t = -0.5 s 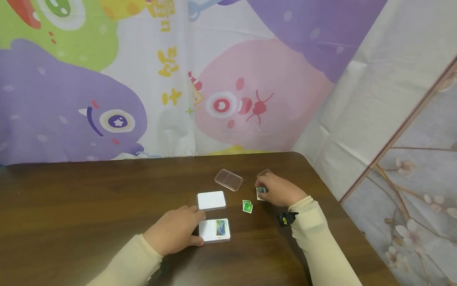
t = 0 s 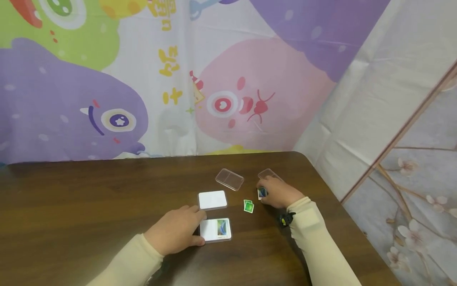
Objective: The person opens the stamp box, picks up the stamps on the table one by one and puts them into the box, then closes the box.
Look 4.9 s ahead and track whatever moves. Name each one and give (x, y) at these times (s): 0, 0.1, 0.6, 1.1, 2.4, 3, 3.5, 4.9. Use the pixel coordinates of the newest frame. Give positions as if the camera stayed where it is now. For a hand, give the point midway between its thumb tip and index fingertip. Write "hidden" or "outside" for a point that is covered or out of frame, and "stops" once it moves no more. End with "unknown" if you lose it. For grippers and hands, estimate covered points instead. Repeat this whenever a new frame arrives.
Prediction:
blue landscape stamp: (263, 193) (263, 193) (262, 196) (264, 195) (256, 189) (248, 189) (223, 205) (206, 227)
right hand: (256, 191) (255, 191) (255, 192) (257, 198) (253, 188) (243, 190) (224, 201) (205, 216)

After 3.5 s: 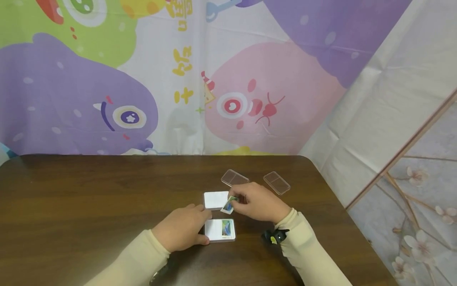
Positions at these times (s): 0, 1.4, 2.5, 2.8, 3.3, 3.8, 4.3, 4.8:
blue landscape stamp: (229, 205) (211, 227) stops
right hand: (230, 201) (211, 216) (229, 225) (229, 225) (229, 225) (228, 222) (241, 209) (238, 198)

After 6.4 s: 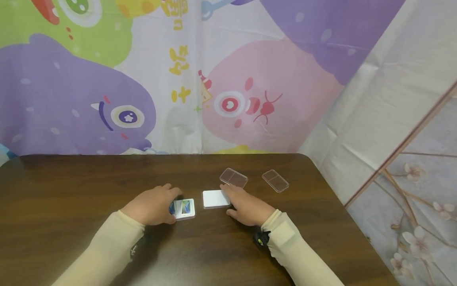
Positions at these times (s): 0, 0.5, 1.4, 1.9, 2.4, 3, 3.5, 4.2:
white stamp box base: (181, 209) (178, 197) stops
white stamp box base: (217, 199) (214, 200) (216, 204) (216, 215) (214, 221) stops
blue landscape stamp: (186, 207) (182, 194) stops
blue landscape stamp: (173, 208) (169, 198) (168, 195) stops
left hand: (180, 204) (175, 194) (176, 185) (193, 182) (200, 214) (201, 222) stops
right hand: (222, 195) (220, 196) (221, 199) (220, 208) (218, 213) (223, 209) (252, 197) (251, 204)

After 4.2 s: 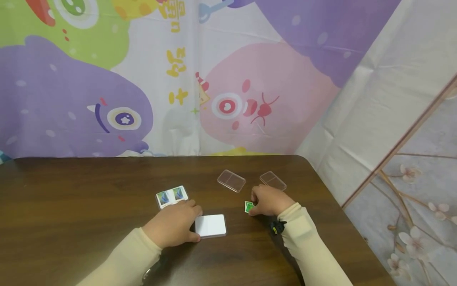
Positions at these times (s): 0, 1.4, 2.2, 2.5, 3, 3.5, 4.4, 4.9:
green stamp: (250, 208) (247, 203) (230, 204) (224, 221) (221, 225) stops
right hand: (249, 205) (246, 202) (227, 202) (221, 215) (220, 219) (218, 216) (219, 219) (239, 199)

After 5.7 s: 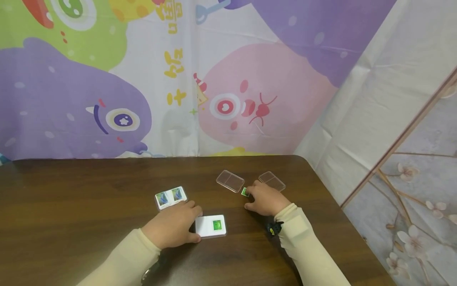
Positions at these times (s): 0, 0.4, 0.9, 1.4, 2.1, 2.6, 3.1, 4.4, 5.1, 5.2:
green stamp: (245, 192) (246, 197) (241, 202) (240, 208) (241, 209) (239, 200) (220, 210) (209, 223) (208, 226) (208, 227)
right hand: (242, 198) (243, 201) (239, 204) (237, 203) (237, 207) (231, 202) (215, 207) (207, 217) stops

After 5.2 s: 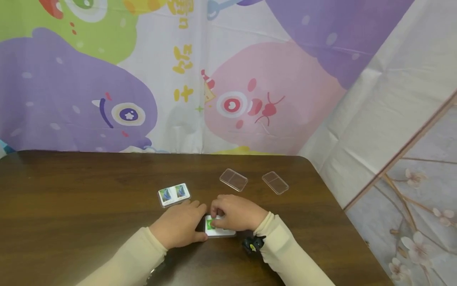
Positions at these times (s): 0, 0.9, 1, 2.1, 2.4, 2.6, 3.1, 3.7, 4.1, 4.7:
clear plastic lid: (233, 180) (233, 180) (233, 180) (239, 187) (240, 189) (239, 189) (240, 191) (241, 190) (240, 190) (238, 193)
right hand: (213, 217) (247, 186) (246, 185) (244, 194) (244, 186) (242, 189) (242, 192) (242, 192) (243, 191) (241, 195)

